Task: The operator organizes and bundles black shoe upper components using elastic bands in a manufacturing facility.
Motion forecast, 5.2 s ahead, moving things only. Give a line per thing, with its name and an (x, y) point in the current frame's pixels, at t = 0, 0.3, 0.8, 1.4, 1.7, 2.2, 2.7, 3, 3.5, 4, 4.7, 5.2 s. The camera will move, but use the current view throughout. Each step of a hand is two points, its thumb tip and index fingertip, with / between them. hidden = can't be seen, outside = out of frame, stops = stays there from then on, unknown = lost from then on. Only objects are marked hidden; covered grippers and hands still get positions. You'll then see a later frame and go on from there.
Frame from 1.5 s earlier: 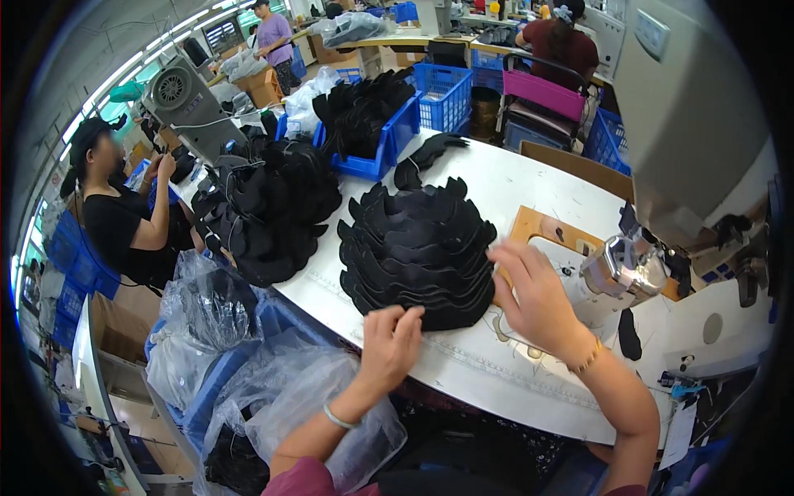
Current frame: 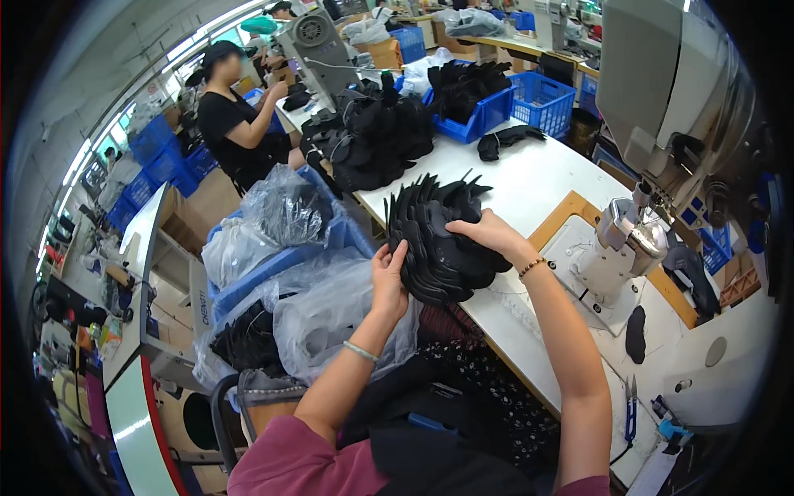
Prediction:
large stack of black shoe upper pieces: (443, 241) (461, 248) (506, 264) (498, 265) (497, 264) (498, 265) (502, 263) (503, 268) (508, 267) (505, 268) (503, 276) (497, 271)
blue thread snips: (630, 409) (630, 409) (630, 409) (540, 291) (518, 256) (510, 249) (530, 243) (605, 343) (618, 395) stops
left hand: (400, 242)/(396, 244) (432, 240)/(426, 239) (470, 249)/(469, 245) (479, 254)/(469, 248) (484, 257)/(472, 249) (483, 256)/(471, 248) (486, 256)/(474, 248) (482, 254)/(472, 248) (460, 229)/(489, 242) (467, 233)/(491, 243) (482, 230)/(502, 242) (501, 231)/(505, 239)
right hand: (452, 227)/(471, 227) (478, 236)/(487, 239) (560, 335)/(589, 313) (546, 314)/(556, 289) (509, 256)/(530, 256) (500, 250)/(522, 251) (528, 247)/(540, 251) (598, 344)/(613, 345) (552, 262)/(571, 257) (532, 255)/(544, 266) (518, 251)/(524, 249) (523, 254)/(528, 250)

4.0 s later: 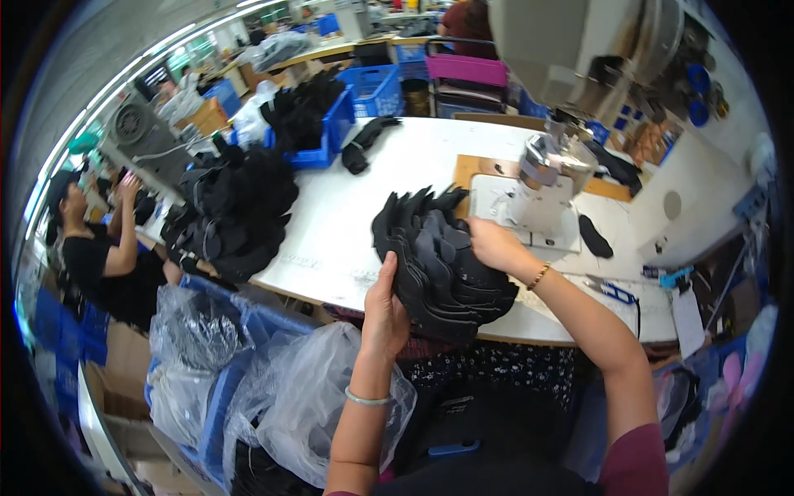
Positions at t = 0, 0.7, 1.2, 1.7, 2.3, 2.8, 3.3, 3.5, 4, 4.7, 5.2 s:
large stack of black shoe upper pieces: (440, 263) (445, 272) (439, 269) (442, 285) (476, 341) (476, 353) (449, 341) (450, 343) (457, 351) (463, 345) (459, 337)
white elastic band: hidden hidden hidden hidden hidden hidden hidden hidden (665, 297) (600, 321) (514, 341)
left hand: (389, 255)/(414, 249) (404, 243)/(424, 241) (422, 232)/(422, 237) (438, 287)/(447, 269) (462, 389)/(473, 347) (466, 375)/(471, 344) (426, 373)/(434, 340) (423, 378)/(434, 345) (440, 378)/(449, 348) (428, 392)/(448, 355) (455, 373)/(446, 322)
right hand: (454, 234)/(468, 237) (447, 240)/(445, 234) (455, 239)/(450, 232) (457, 287)/(469, 252) (484, 384)/(511, 343) (486, 382)/(504, 344) (629, 326)/(637, 313) (653, 314)/(655, 307) (669, 297)/(662, 292) (533, 268)/(498, 289) (497, 345)/(474, 302)

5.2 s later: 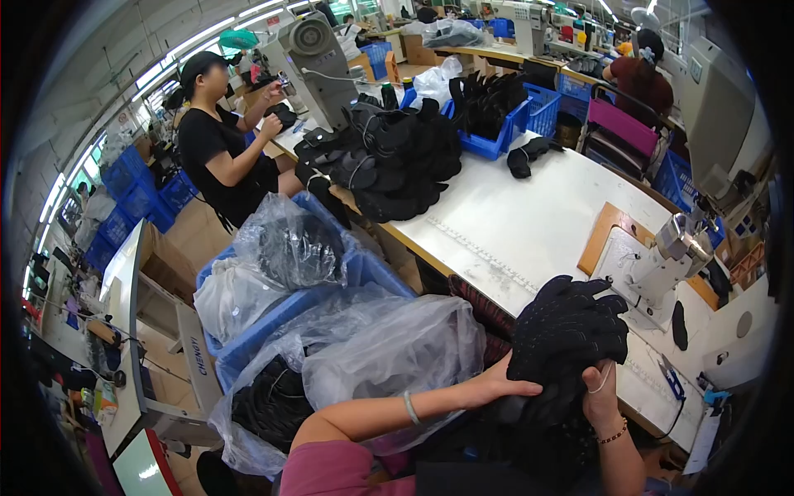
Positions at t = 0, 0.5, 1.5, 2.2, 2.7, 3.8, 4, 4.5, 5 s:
large stack of black shoe upper pieces: (558, 357) (563, 361) (571, 342) (573, 334) (567, 342) (553, 358) (549, 355) (546, 361) (560, 353)
white elastic band: (600, 379) (603, 361) (608, 346) (611, 329) hidden (594, 347) (597, 348) (601, 355) (598, 334)
left hand: (539, 387)/(546, 342) (553, 390)/(550, 336) (571, 357)/(550, 301) (572, 324)/(549, 286) (558, 293)/(555, 250) (592, 331)/(598, 330) (592, 334)/(596, 335) (597, 339)/(599, 342) (639, 312)/(636, 311)
right hand: (592, 374)/(582, 333) (578, 339)/(585, 318) (584, 329)/(582, 308) (582, 313)/(580, 298) (582, 309)/(578, 295) (564, 339)/(573, 319) (564, 347)/(577, 322) (563, 360)/(578, 332) (567, 351)/(569, 326)

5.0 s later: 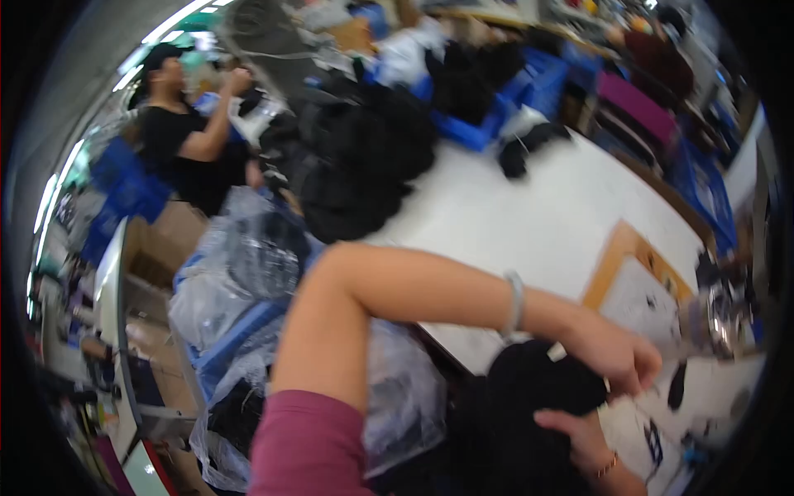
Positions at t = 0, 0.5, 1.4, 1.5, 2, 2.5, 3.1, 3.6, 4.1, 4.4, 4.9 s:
large stack of black shoe upper pieces: (531, 415) (531, 413) (526, 420) (528, 422) (534, 413) (529, 403) (478, 334) (457, 308) (460, 316) (461, 309) (469, 312)
white elastic band: (580, 404) (580, 384) (514, 390) (520, 391) (503, 410) (529, 451) (468, 298) (457, 276) (468, 286) (468, 310) (465, 297)
left hand: (631, 401)/(629, 395) (560, 333)/(548, 317) (498, 349)/(488, 342) (511, 346)/(518, 334) (473, 369)/(452, 378) (488, 483)/(473, 474) (453, 358)/(443, 305) (430, 328)/(426, 288) (455, 322)/(438, 284) (457, 313)/(435, 279) (454, 309)/(447, 290)
right hand: (537, 418)/(549, 379) (534, 416)/(534, 386) (542, 431)/(539, 401) (543, 437)/(537, 401) (546, 423)/(544, 397) (547, 396)/(547, 378) (502, 259)/(489, 257) (508, 282)/(526, 256) (517, 287)/(515, 290) (518, 308)/(522, 331) (555, 388)/(566, 374)

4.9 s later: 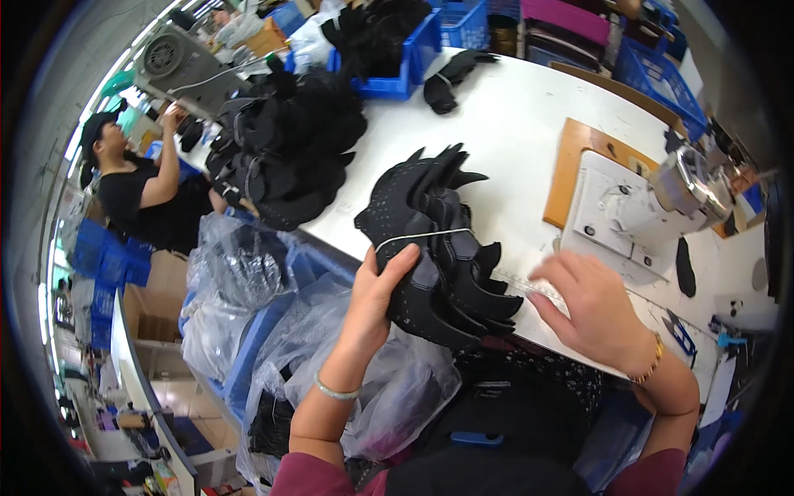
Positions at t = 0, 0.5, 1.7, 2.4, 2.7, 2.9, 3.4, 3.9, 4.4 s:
large stack of black shoe upper pieces: (434, 248) (483, 266) (505, 267) (505, 267) (499, 264) (473, 257) (232, 46) (318, 78) hidden
blue thread snips: (680, 335) (680, 335) (556, 314) (671, 333) stops
white elastic band: (424, 234) (467, 226) (533, 249) (533, 249) (497, 261) (476, 269) (173, 34) hidden hidden
left hand: (415, 248)/(408, 234) (442, 264)/(463, 257) (530, 295)/(532, 284) (442, 303)/(458, 302) (482, 286)/(496, 294) (479, 296)/(474, 268) (178, 56)/(210, 31) (288, 67)/(271, 82) (334, 384)/(345, 380)
right hand: (541, 297)/(548, 279) (674, 354)/(682, 336) (558, 329)/(568, 307) (631, 309)/(646, 281) (532, 236)/(536, 220) (507, 270)/(524, 224) (531, 223)/(533, 181) (541, 256)/(537, 231) (420, 393)/(410, 389)

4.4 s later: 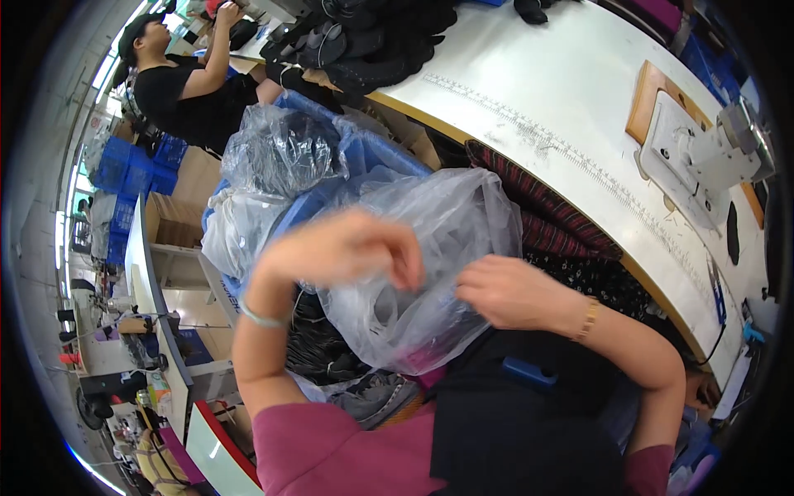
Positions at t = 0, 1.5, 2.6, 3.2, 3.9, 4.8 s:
large translucent plastic bag: (419, 270) (407, 254) (413, 273) (370, 265) (474, 298) (474, 298)
small bundle of black shoe upper pieces: hidden hidden hidden (345, 185) (559, 33) (600, 118)
white elastic band: hidden hidden hidden (296, 229) (561, 73) (619, 165)
left hand: (398, 259)/(410, 260) (416, 260)/(424, 243) (422, 269)/(446, 249) (299, 220)/(315, 152) (527, 43)/(539, 60) (612, 77)/(601, 85)
right hand: (480, 299)/(471, 292) (429, 345)/(423, 344) (394, 243)/(391, 225) (448, 218)/(437, 206) (643, 155)/(652, 89) (631, 210)/(645, 230)

